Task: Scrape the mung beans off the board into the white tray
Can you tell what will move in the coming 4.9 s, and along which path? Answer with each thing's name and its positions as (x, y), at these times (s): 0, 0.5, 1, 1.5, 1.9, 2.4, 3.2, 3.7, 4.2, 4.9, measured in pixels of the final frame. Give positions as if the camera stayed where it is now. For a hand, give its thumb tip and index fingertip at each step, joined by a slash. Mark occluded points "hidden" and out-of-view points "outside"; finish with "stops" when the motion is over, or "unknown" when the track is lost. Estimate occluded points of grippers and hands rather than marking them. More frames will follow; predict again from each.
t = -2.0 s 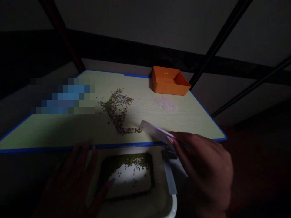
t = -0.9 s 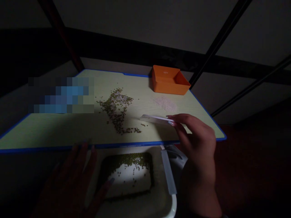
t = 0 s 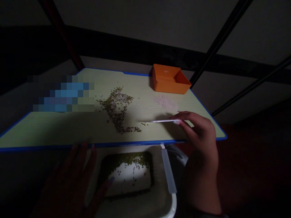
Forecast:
white plastic scraper: (165, 121) (164, 126) (168, 131) (188, 115) (175, 124) (167, 127) (162, 132) (163, 133) (172, 138) (155, 144)
right hand: (176, 122)/(173, 125) (179, 125)/(175, 130) (184, 130)/(180, 135) (204, 114)/(206, 111) (185, 113)/(183, 111) (176, 115)/(174, 114) (170, 119)/(168, 118) (171, 120)/(168, 118) (188, 143)/(189, 147) (170, 156)/(165, 157)

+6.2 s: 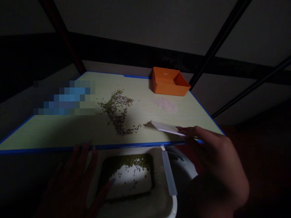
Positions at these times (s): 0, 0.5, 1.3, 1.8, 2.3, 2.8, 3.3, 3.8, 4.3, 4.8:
white plastic scraper: (168, 128) (170, 127) (156, 133) (169, 131) (174, 134) (170, 129) stops
right hand: (183, 139)/(180, 139) (183, 135)/(180, 135) (173, 140)/(168, 142) (183, 137)/(180, 138) (188, 125)/(187, 122) (181, 119)/(180, 118) (179, 120)/(178, 120) (179, 119)/(176, 119) (178, 118)/(176, 118) (179, 118)/(176, 114)

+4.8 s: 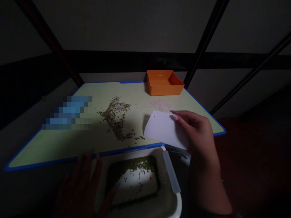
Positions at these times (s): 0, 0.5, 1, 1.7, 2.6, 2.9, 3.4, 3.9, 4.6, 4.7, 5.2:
white plastic scraper: (166, 129) (166, 130) (165, 129) (163, 128) (162, 130) (161, 129) (159, 131) (159, 130) (157, 130) (157, 129) (150, 131)
right hand: (174, 118)/(172, 114) (173, 118)/(170, 114) (172, 117)/(169, 114) (170, 116)/(166, 115) (169, 118)/(166, 116) (169, 116)/(166, 114) (167, 118)/(164, 116) (167, 117)/(163, 115) (166, 118)/(162, 116) (165, 117)/(161, 115) (158, 118)/(153, 116)

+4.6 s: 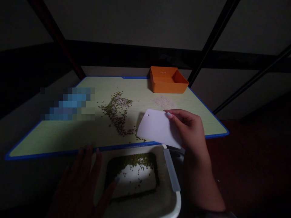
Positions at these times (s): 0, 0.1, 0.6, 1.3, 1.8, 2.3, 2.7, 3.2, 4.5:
white plastic scraper: (159, 127) (159, 127) (152, 128) (146, 130) (164, 126) (141, 158) (147, 151) (155, 146) (163, 144)
left hand: (108, 183)/(102, 157) (108, 183)/(101, 157) (109, 183)/(101, 156) (109, 184)/(101, 157) (107, 184)/(100, 157) (104, 185)/(99, 157) (102, 185)/(99, 156) (100, 185)/(97, 156) (103, 182)/(98, 155)
right hand: (169, 115)/(165, 113) (168, 115)/(164, 113) (161, 115)/(156, 113) (153, 116)/(149, 115) (177, 123)/(178, 127) (145, 181)/(139, 180) (147, 176)/(142, 162) (161, 164)/(150, 157) (171, 156)/(156, 156)

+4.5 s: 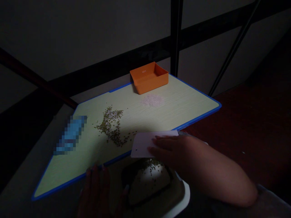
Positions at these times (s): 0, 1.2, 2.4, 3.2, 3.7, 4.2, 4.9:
white plastic scraper: (153, 144) (156, 131) (144, 149) (142, 149) (141, 150) (144, 143) (144, 124)
right hand: (162, 153)/(150, 156) (166, 135)/(154, 137) (154, 156)/(140, 155) (151, 158)/(139, 154) (150, 158)/(139, 160) (154, 150)/(145, 156) (160, 127)/(150, 123)

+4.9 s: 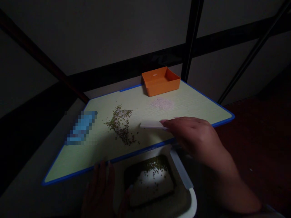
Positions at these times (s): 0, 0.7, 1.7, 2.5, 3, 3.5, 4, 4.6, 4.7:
white plastic scraper: (156, 125) (159, 127) (159, 123) (150, 132) (152, 136) (153, 137) (178, 119) (165, 126) (164, 126)
right hand: (173, 129)/(161, 125) (171, 126)/(167, 130) (172, 124)/(167, 126) (163, 132)/(157, 133) (166, 135)/(162, 138) (172, 135)/(164, 137) (181, 106)/(180, 106) (167, 112)/(166, 113) (166, 113)/(165, 114)

